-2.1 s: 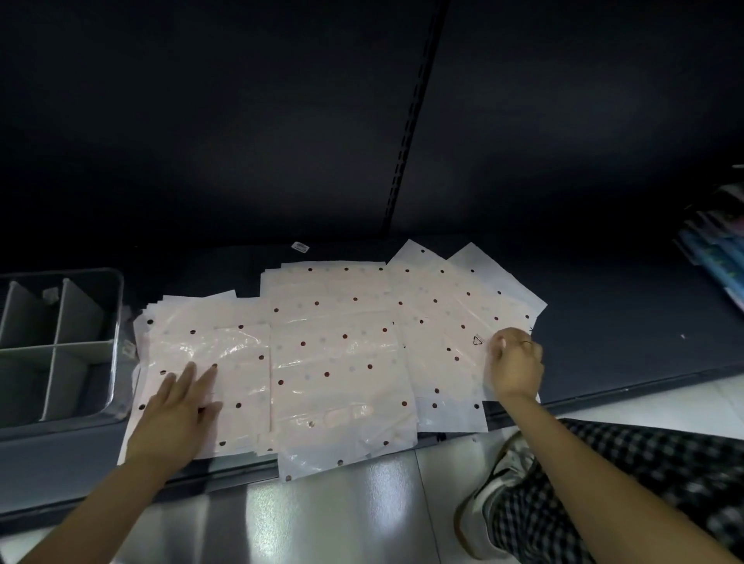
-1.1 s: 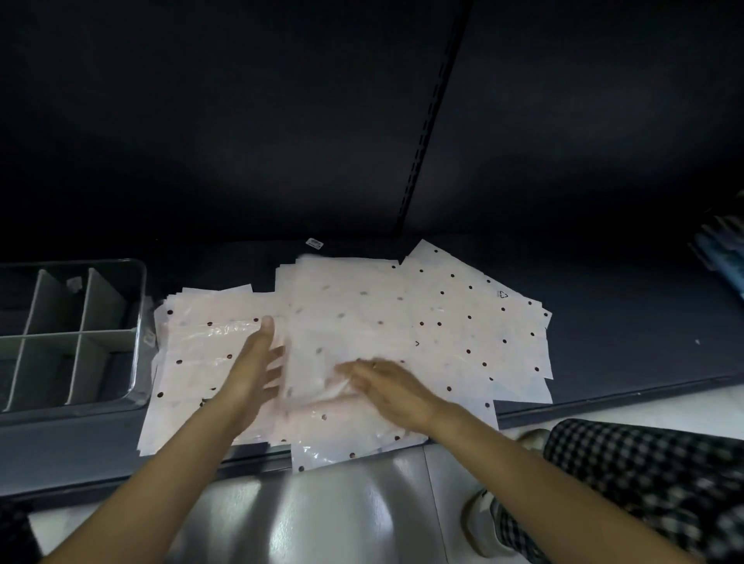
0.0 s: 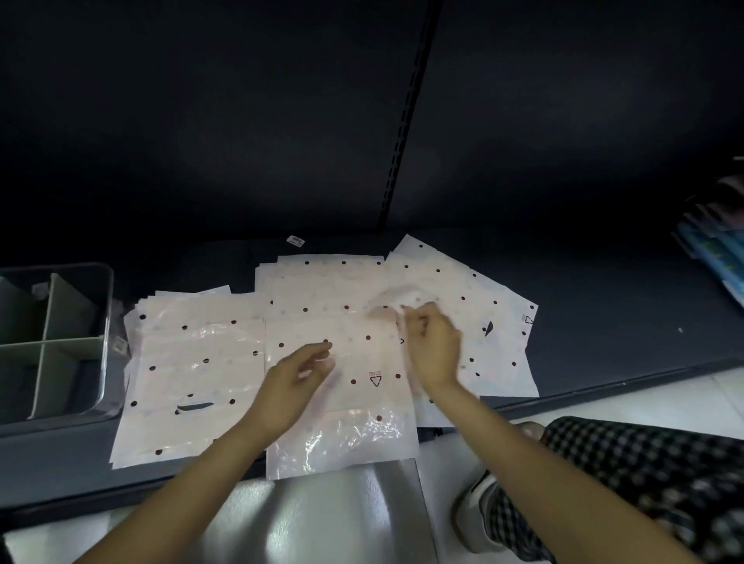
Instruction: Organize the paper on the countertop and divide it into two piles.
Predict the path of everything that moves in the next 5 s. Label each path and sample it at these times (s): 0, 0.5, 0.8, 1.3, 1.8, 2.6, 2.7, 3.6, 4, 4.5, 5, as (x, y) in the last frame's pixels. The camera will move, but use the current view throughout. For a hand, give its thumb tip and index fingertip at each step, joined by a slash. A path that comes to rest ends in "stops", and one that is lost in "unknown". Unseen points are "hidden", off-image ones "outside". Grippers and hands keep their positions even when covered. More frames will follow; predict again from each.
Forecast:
small pink polka-dot bag: (416, 331) (258, 374) (197, 379) (194, 378) (194, 378) (194, 378) (194, 378) (194, 378) (194, 378) hidden hidden
large pink polka-dot bag: hidden (458, 325) (458, 325) (458, 325) (457, 333) (358, 382) (337, 386) (348, 377) (341, 400) stops
small pink polka-dot bag: hidden hidden hidden hidden hidden hidden hidden (438, 346) (352, 344) (215, 387) (197, 381)
left hand: (330, 360)/(334, 342) (243, 354)/(215, 326) (173, 374)/(127, 313) (240, 400)/(221, 353) (238, 401)/(216, 354) (309, 359)/(310, 320) (301, 357)/(309, 320) (288, 325)/(304, 319) (341, 326)/(312, 303) (180, 373)/(166, 314) (260, 383)/(264, 352)
right hand: (411, 309)/(411, 322) (424, 342)/(430, 324) (475, 352)/(474, 356) (469, 355)/(470, 350) (476, 345)/(471, 351) (307, 395)/(306, 398) (319, 386)/(318, 392) (483, 319)/(481, 324) (340, 351)/(336, 343) (442, 374)/(454, 341) (484, 323)/(489, 329)

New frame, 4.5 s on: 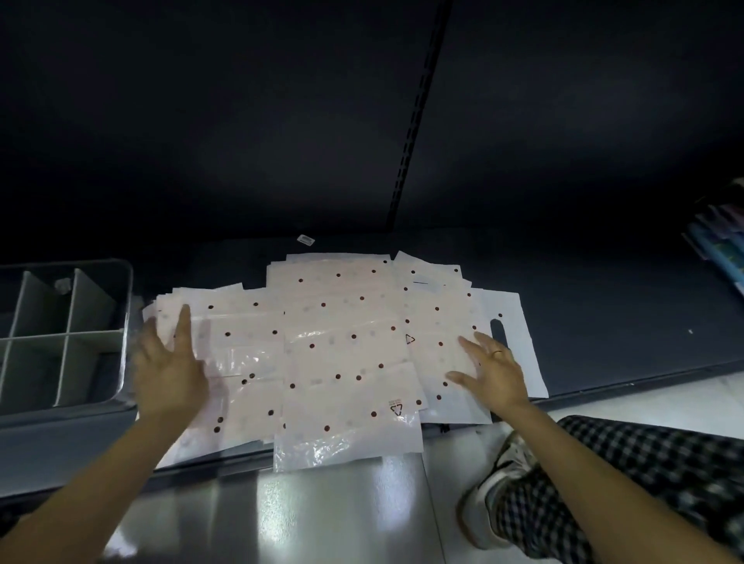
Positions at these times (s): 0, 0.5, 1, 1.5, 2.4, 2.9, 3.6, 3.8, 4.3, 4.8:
small pink polka-dot bag: (230, 378) (213, 371) (213, 371) (213, 371) (213, 371) hidden hidden hidden hidden hidden
large pink polka-dot bag: (442, 349) (446, 336) (404, 322) (345, 364) (343, 355) stops
small pink polka-dot bag: hidden hidden hidden (442, 337) (373, 340) (259, 356) (229, 368) (212, 373) hidden hidden
small pink polka-dot bag: hidden hidden hidden hidden (445, 338) (445, 338) (433, 347) (338, 342) (210, 371) (184, 371)
left hand: (195, 366)/(182, 308) (271, 376)/(275, 347) (401, 313)/(378, 310) (290, 327)/(263, 295) (362, 306)/(380, 323) (215, 353)/(217, 335) (199, 330)/(215, 295) (164, 353)/(187, 308) (190, 352)/(156, 292) (269, 407)/(272, 363)
right hand: (449, 372)/(462, 339) (492, 321)/(496, 327) (419, 316)/(409, 326) (442, 357)/(445, 333) (377, 315)/(373, 345) (444, 350)/(448, 331) (426, 306)/(423, 291) (338, 314)/(330, 304) (280, 341)/(276, 317) (456, 357)/(498, 347)

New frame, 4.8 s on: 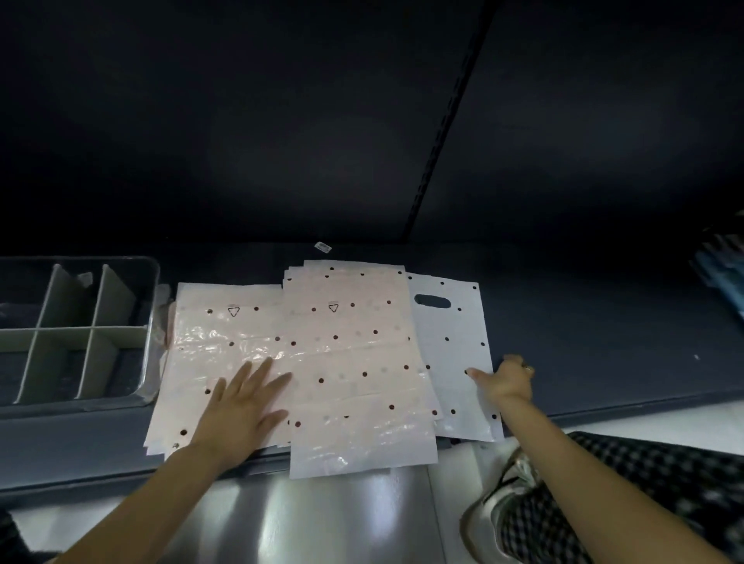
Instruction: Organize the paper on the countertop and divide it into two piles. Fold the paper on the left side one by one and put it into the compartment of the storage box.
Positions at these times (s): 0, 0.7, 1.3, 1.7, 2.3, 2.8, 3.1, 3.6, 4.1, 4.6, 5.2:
small pink polka-dot bag: (227, 361) (227, 361) (227, 361) (227, 361) (227, 361) (227, 361) (227, 361) (227, 361) (227, 361) (227, 409) (233, 413)
large pink polka-dot bag: (453, 355) (508, 355) (374, 359) (362, 389) (355, 400) (420, 377) (427, 369) stops
stack of pink polka-dot bags: (352, 347) (352, 347) (352, 347) (352, 347) (346, 345) (398, 334) stops
left hand: (288, 410)/(288, 366) (379, 414)/(383, 369) (327, 333)/(327, 309) (313, 371)/(294, 340) (259, 378)/(253, 350) (142, 406)/(133, 358) (160, 406)/(139, 352) (173, 407)/(147, 352) (160, 393)/(150, 344) (235, 458)/(244, 400) (218, 396)/(218, 417)
right hand: (467, 370)/(508, 362) (517, 295)/(508, 271) (405, 239)/(405, 198) (393, 353)/(429, 349) (380, 367)/(406, 362) (437, 350)/(446, 346) (370, 342)/(388, 307) (264, 440)/(258, 399) (306, 448)/(302, 430) (299, 434)/(296, 425) (314, 443)/(312, 395)

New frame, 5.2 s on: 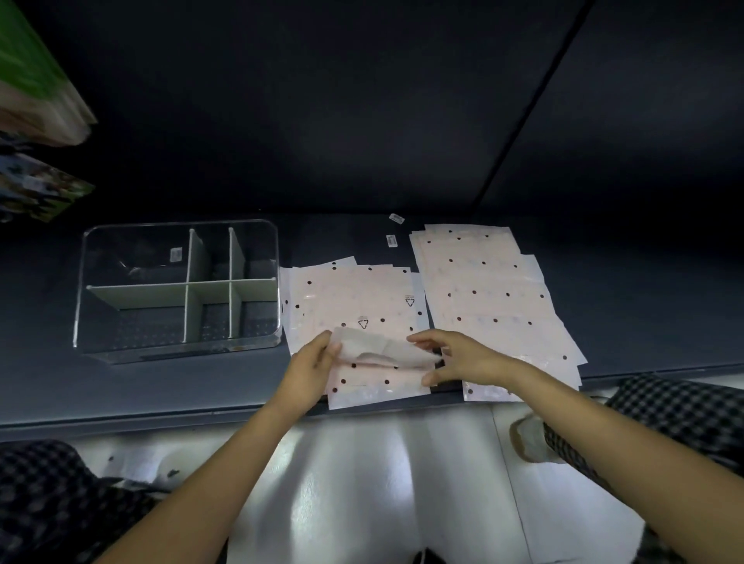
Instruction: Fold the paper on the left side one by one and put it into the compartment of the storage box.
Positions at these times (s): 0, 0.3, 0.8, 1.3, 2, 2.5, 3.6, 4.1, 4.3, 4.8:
small pink polka-dot bag: (381, 347) (374, 342) (370, 355) (369, 358) (369, 362) (365, 359) (359, 347) (365, 336) (367, 337) (356, 335)
left hand: (338, 342)/(336, 360) (334, 343)/(330, 344) (324, 362)/(316, 333) (372, 408)/(360, 361) (361, 419)/(358, 370) (346, 402)/(343, 384) (327, 357)/(321, 356) (360, 357)/(353, 323) (373, 384)/(362, 336) (367, 393)/(367, 346)
right hand: (420, 385)/(410, 347) (410, 358)/(422, 369) (413, 355)/(431, 362) (415, 357)/(431, 364) (388, 401)/(394, 365) (385, 398)/(387, 386) (393, 355)/(400, 351) (399, 330)/(408, 344) (400, 329)/(410, 344) (378, 346)/(374, 326)

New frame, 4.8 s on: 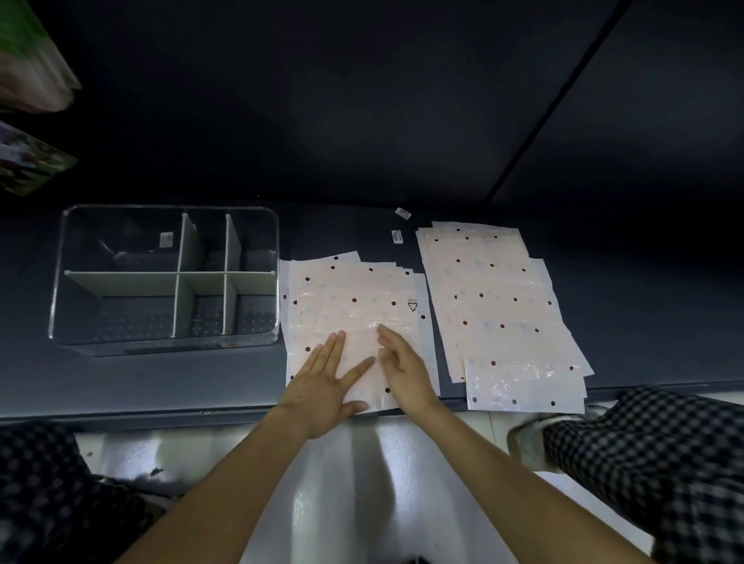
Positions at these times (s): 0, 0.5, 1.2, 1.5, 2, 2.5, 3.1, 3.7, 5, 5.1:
small pink polka-dot bag: (366, 341) (363, 343) (369, 345) (370, 339) (382, 352) (380, 362) (378, 341) (194, 299) (198, 309) (199, 310)
left hand: (368, 397)/(371, 347) (356, 396)/(360, 352) (331, 356)/(323, 321) (359, 341)/(361, 353) (362, 339)/(362, 334) (363, 325)/(366, 338) (362, 344)/(359, 344) (175, 314)/(177, 314) (191, 315)/(178, 321) (195, 317)/(179, 324)
right hand: (382, 348)/(378, 326) (380, 339)/(383, 316) (378, 359)/(384, 361) (375, 350)/(374, 355) (392, 342)/(389, 334) (402, 341)/(389, 338) (386, 307)/(381, 312) (232, 300)/(237, 281) (390, 412)/(392, 373) (397, 413)/(396, 381)

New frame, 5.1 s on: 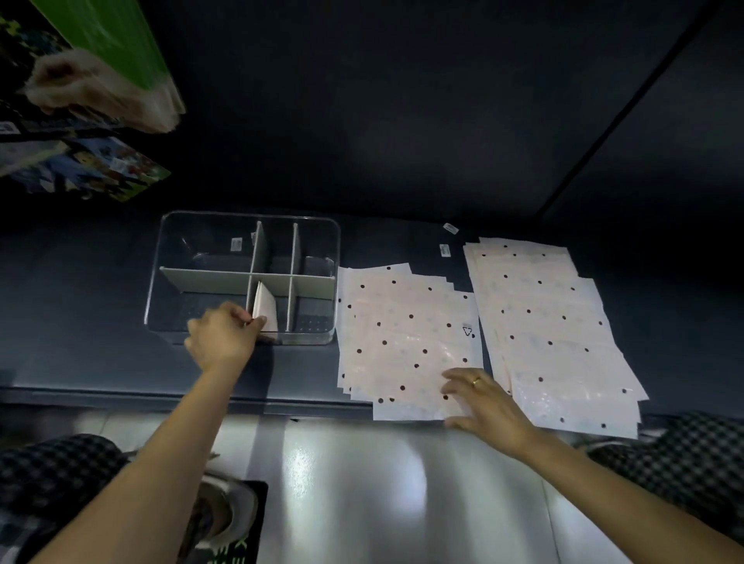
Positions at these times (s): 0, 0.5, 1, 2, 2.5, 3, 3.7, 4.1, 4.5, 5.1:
left hand: (261, 315)/(247, 320) (377, 362)/(369, 334) (385, 362)/(374, 337) (418, 408)/(411, 358) (403, 401)/(391, 354) (404, 383)/(391, 352) (367, 369)/(353, 384) (400, 382)/(391, 348) (414, 416)/(409, 362) (408, 421)/(410, 369)
right hand: (443, 420)/(441, 389) (455, 398)/(447, 393) (453, 322)/(450, 325) (410, 368)/(406, 348) (457, 374)/(459, 374) (456, 392)/(445, 382) (438, 362)/(457, 367) (436, 349)/(461, 357) (436, 345)/(438, 327) (440, 347)/(440, 324)

